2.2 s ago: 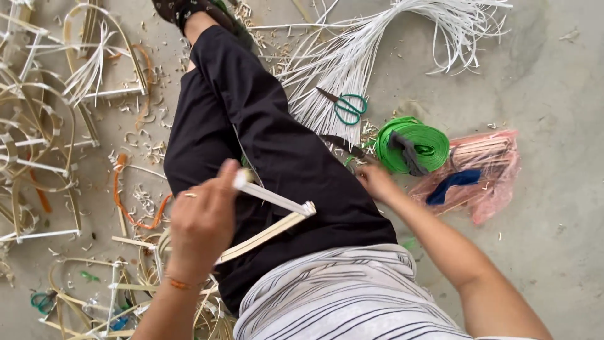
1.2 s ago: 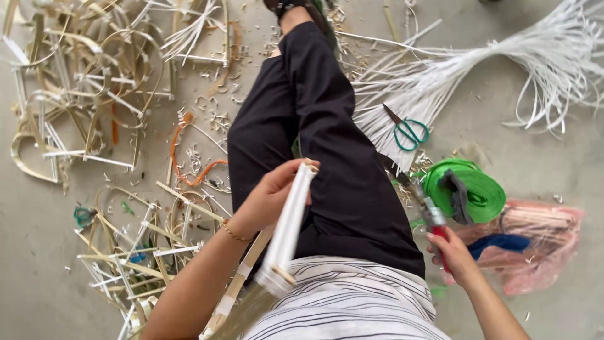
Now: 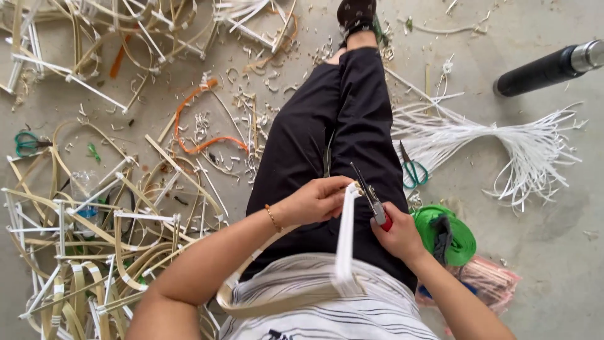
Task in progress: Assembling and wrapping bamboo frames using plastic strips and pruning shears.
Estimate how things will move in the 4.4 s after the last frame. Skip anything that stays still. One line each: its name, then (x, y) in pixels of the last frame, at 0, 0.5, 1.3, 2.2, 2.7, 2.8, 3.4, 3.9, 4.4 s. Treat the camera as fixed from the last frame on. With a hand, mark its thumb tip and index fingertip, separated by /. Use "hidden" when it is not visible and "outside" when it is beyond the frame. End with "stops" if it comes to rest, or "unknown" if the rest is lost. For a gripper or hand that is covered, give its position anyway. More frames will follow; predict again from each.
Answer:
U-shaped bamboo frame with white crossbar: (302, 260) (355, 154) (373, 168) (382, 155) (428, 155) (445, 137) (370, 205) (360, 202) (367, 200)
red-handled pruning shears: (374, 203) (402, 181) (431, 212) hidden hidden hidden hidden hidden hidden
left hand: (344, 193)/(357, 189) (310, 85)/(310, 69) (291, 91)/(287, 60) (322, 104)/(321, 94) (334, 148)/(343, 144) (336, 150)/(346, 145) (370, 206)/(357, 197) (367, 208)/(352, 210) (364, 210)/(357, 209)
right hand: (373, 219)/(379, 213) (353, 234)/(352, 203) (423, 226)/(428, 231) (377, 225)/(379, 217) (401, 226)/(397, 220) (418, 202)/(412, 186) (384, 217)/(381, 214) (377, 216)/(378, 227) (385, 215)/(381, 214)

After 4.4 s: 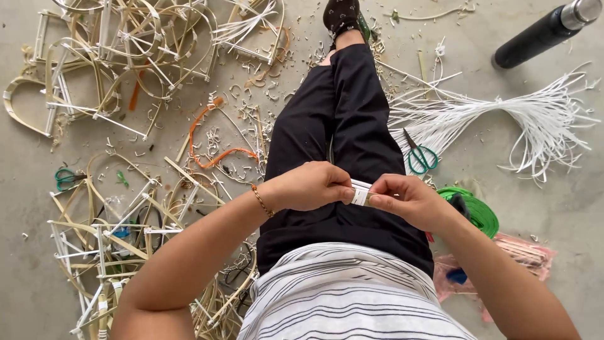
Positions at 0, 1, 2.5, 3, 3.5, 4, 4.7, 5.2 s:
U-shaped bamboo frame with white crossbar: (359, 193) (365, 180) (323, 186) stops
black smartphone: hidden hidden outside outside (252, 217) (250, 212) (233, 218) (234, 218)
left hand: (350, 197)/(345, 199) (349, 162)/(354, 174) outside (215, 330)/(198, 316) (248, 198)/(260, 183) (243, 202)/(250, 185) (225, 210)/(231, 191) (224, 210)/(231, 192)
right hand: (374, 200)/(371, 202) (394, 188)/(394, 172) unknown

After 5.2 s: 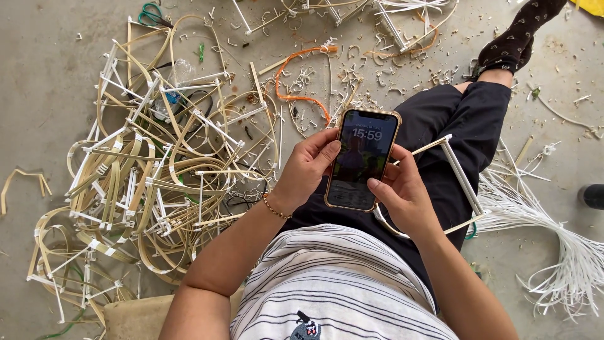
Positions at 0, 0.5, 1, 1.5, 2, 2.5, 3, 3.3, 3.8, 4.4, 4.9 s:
black smartphone: (362, 160) (364, 159) (364, 159) (363, 160) (314, 160) outside outside (224, 250) stops
beige padded stool: (165, 328) (165, 328) (165, 328) (165, 328) (165, 328) (165, 328) (165, 328) (165, 328) (173, 320) (175, 320) (203, 262)
left hand: (337, 143)/(349, 132) (337, 143)/(349, 131) (337, 142)/(349, 130) (336, 142)/(347, 130) (288, 141)/(297, 135) (196, 335)/(200, 333) (212, 311)/(212, 302) (251, 213)/(249, 214) (261, 184)/(258, 185) (251, 230)/(247, 232) (253, 230)/(247, 232)
right hand: (371, 183)/(379, 147) (368, 187)/(379, 145) (364, 191)/(379, 142) (362, 192)/(378, 143) (372, 195)/(380, 150) (462, 183)/(464, 157) (500, 159)/(487, 145) (538, 179)/(532, 169) (550, 199)/(546, 185) (533, 191)/(535, 181) (544, 203)/(546, 194)

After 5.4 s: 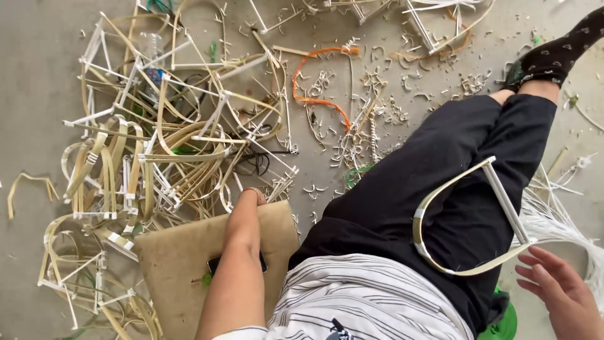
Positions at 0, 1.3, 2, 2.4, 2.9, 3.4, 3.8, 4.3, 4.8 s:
U-shaped bamboo frame with white crossbar: (469, 222) (469, 222) (469, 263) (550, 286) outside (466, 268) (463, 296) (500, 327) (491, 329)
red-handled pruning shears: hidden hidden hidden hidden hidden (455, 326) (455, 326) (455, 326) (437, 312)
beige padded stool: (217, 274) (198, 262) (321, 257) stops
left hand: (292, 165)/(284, 165) (226, 178)/(215, 189) (428, 225)/(406, 203) (420, 211)/(419, 198) (457, 192)/(446, 195) (442, 173)/(449, 178) (436, 235)/(449, 223) (450, 260)/(459, 248) (448, 262)/(454, 249)
right hand: (541, 272)/(534, 254) (541, 240)/(537, 227) (469, 271)/(453, 282) (510, 284)/(530, 266) (491, 326)/(532, 302) (452, 334)/(479, 304) (461, 337)/(464, 328) (391, 308)/(412, 301) (385, 307)/(403, 299)

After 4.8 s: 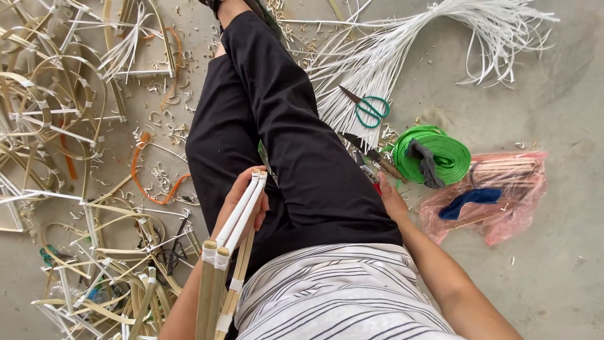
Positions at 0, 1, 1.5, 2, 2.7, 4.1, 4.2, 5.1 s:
U-shaped bamboo frame with white crossbar: (231, 260) (292, 271) (311, 269) (305, 264) (301, 260) (269, 200) (266, 216) (283, 248)
red-handled pruning shears: (370, 176) (295, 196) (218, 265) (245, 231) (214, 251) (230, 164) (199, 179) (257, 245)
left hand: (263, 190)/(266, 170) (253, 197)/(265, 182) (262, 197)/(276, 193) (267, 193)/(276, 193) (257, 186)/(264, 172) (165, 198)/(169, 166) (220, 203)/(221, 165) (241, 182)/(251, 188)
right hand: (384, 193)/(386, 172) (364, 209)/(354, 184) (352, 238)/(319, 186) (336, 216)/(320, 185) (343, 235)/(313, 181) (298, 170)/(291, 149) (282, 183)/(272, 164) (345, 194)/(326, 178)

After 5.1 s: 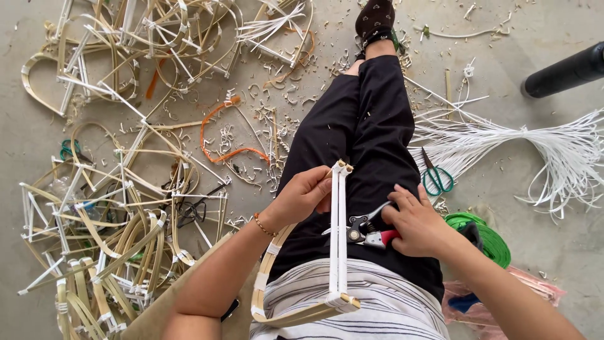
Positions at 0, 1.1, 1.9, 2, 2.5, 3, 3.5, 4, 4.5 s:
U-shaped bamboo frame with white crossbar: (307, 260) (306, 274) (324, 280) (324, 276) (314, 219) (381, 148) (355, 168) (335, 149) (335, 149)
red-handled pruning shears: (366, 231) (428, 199) (395, 227) (394, 227) (421, 183) hidden hidden hidden hidden
black smartphone: (229, 309) (229, 309) (229, 309) (229, 309) (229, 309) (229, 309) (229, 309) (211, 291) (237, 223)
left hand: (335, 180)/(337, 190) (345, 191)/(355, 193) (353, 195)/(362, 191) (353, 195)/(362, 192) (329, 147)/(340, 137) (306, 80)/(313, 60) (247, 153)/(227, 131) (228, 301)/(197, 277) (249, 216)/(232, 195)
right hand: (398, 238)/(386, 216) (403, 245)/(406, 230) (393, 262)/(390, 213) (388, 256)/(389, 207) (402, 215)/(405, 187) (436, 201)/(439, 194) (379, 189)/(376, 173) (369, 169)/(377, 143) (306, 208)/(291, 188)

